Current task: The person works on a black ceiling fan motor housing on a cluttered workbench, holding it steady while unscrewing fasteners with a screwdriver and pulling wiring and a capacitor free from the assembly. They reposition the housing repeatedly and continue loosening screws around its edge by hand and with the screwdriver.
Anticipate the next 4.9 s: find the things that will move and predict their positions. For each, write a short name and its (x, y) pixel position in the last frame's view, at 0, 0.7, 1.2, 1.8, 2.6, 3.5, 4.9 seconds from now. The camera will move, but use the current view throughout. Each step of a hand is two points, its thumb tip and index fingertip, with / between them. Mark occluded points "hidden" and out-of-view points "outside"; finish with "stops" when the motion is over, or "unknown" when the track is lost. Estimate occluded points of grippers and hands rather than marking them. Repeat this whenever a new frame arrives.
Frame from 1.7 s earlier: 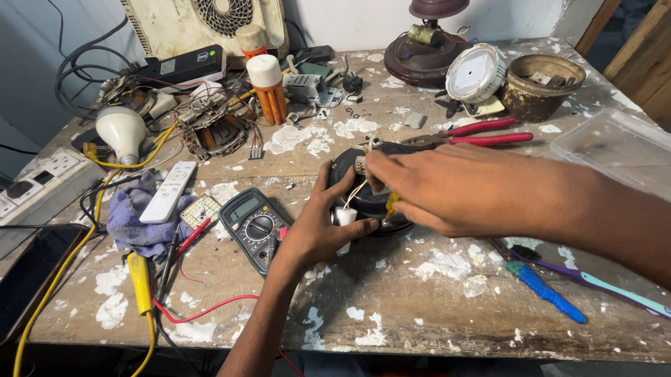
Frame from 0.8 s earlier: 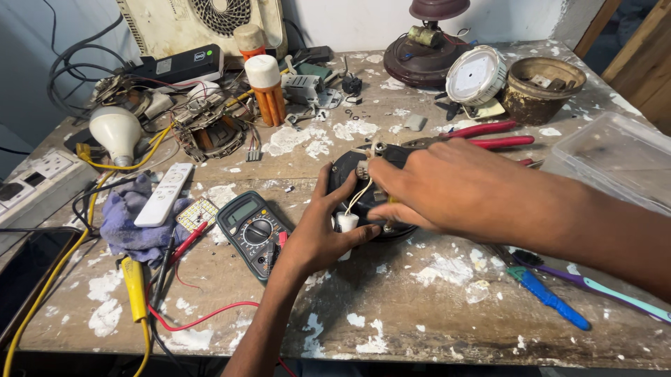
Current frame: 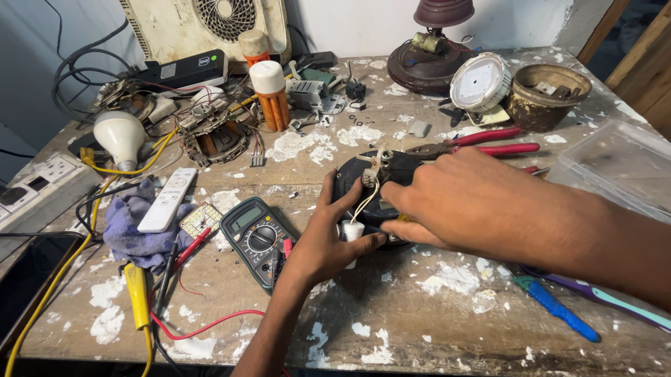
left hand: (382, 244)/(357, 180) (391, 238)/(333, 169) (398, 263)/(391, 202) (383, 236)/(384, 193) (383, 234)/(384, 193) (381, 233)/(384, 194) (384, 239)/(384, 197)
right hand: (398, 234)/(415, 203) (425, 232)/(423, 225) (435, 216)/(409, 209) (428, 216)/(411, 206) (432, 221)/(421, 205) (410, 222)/(405, 208) (413, 235)/(409, 196)

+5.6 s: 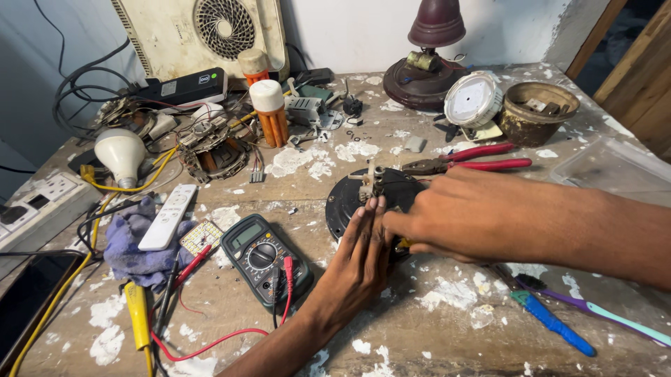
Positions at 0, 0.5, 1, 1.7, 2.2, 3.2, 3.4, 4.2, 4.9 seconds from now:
right hand: (426, 250)/(416, 223) (404, 242)/(404, 220) (422, 231)/(427, 214) (418, 240)/(427, 223) (402, 240)/(408, 227) (399, 235)/(402, 226) (417, 233)/(397, 220) (410, 236)/(437, 219) (409, 231)/(426, 218)

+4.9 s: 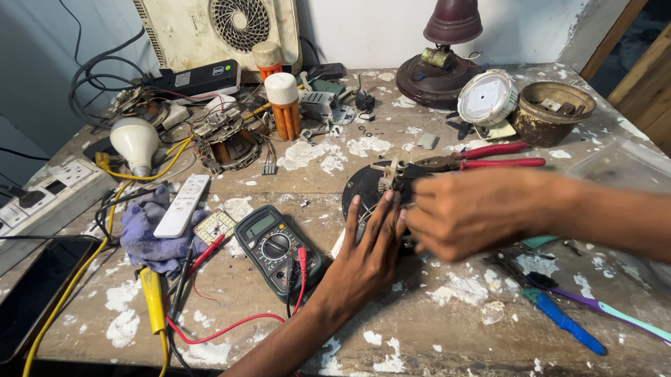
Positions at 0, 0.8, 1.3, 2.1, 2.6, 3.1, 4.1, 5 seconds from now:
right hand: (424, 226)/(442, 214) (425, 234)/(448, 220) (437, 224)/(413, 218) (425, 230)/(435, 217) (435, 221)/(428, 212) (434, 231)/(446, 210) (445, 226)/(455, 207) (444, 210)/(428, 204)

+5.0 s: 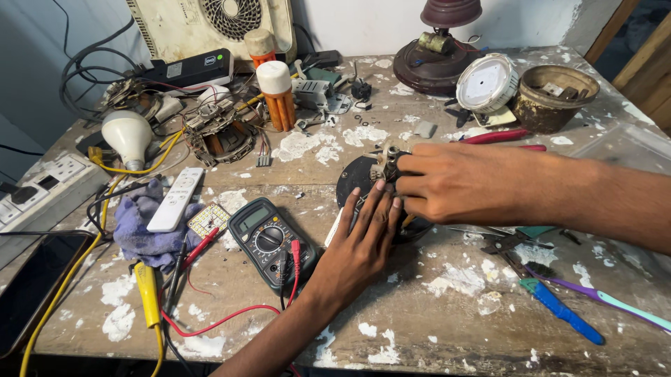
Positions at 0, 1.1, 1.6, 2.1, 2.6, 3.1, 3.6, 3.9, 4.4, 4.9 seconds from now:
left hand: (381, 238)/(395, 197) (374, 246)/(385, 215) (374, 243)/(389, 205) (376, 245)/(388, 205) (373, 247)/(389, 209) stops
right hand: (438, 199)/(422, 195) (413, 222)/(427, 211) (419, 215)/(418, 206) (428, 224)/(449, 205) (421, 222)/(420, 211) (421, 219)/(431, 198) (403, 215)/(407, 200) (408, 208)/(400, 202) (414, 219)/(437, 207) (412, 215)/(412, 202)

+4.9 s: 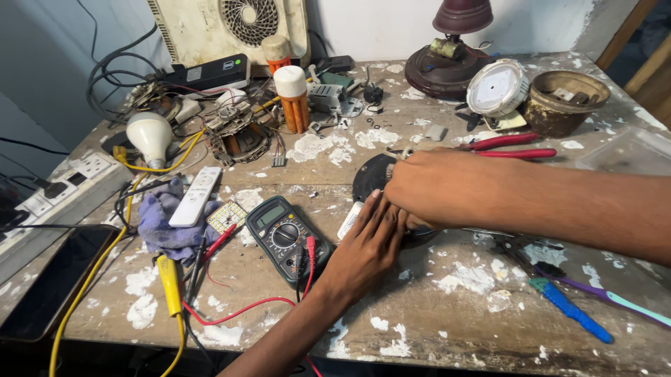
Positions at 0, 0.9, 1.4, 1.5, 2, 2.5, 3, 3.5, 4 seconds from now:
right hand: (424, 213)/(424, 201) (433, 211)/(439, 205) (428, 219)/(421, 211) (428, 222)/(428, 209) (429, 224)/(443, 210) (411, 215)/(420, 203) (444, 211)/(454, 196) (427, 218)/(451, 201) (422, 213)/(416, 206)

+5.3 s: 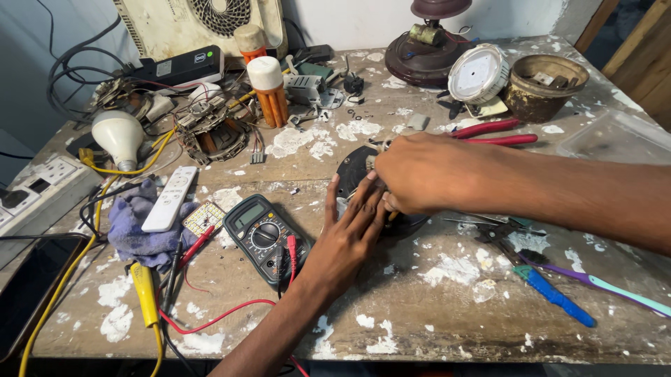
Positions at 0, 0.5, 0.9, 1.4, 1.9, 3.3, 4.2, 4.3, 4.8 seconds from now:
black ceiling fan motor housing: (384, 190) (396, 191) (405, 190) (405, 190) (394, 191) (391, 199) (398, 200) (406, 200) (403, 196)
small amber-handled screwdriver: hidden (563, 132) (585, 207) (564, 217) (558, 210) (455, 178) (471, 179) (473, 172) (438, 214)
left hand: (366, 234)/(387, 193) (400, 242)/(394, 200) (491, 301)/(490, 279) (433, 258)/(412, 194) (398, 234)/(344, 153) (348, 191)/(315, 146) (372, 213)/(354, 144) (402, 229)/(365, 137) (395, 243)/(389, 139)
right hand: (397, 200)/(411, 187) (549, 135)/(541, 121) (575, 222)/(580, 207) (565, 229)/(569, 216) (553, 227)/(556, 202) (451, 193)/(440, 172) (461, 194)/(452, 182) (455, 190)/(444, 180) (424, 227)/(419, 216)

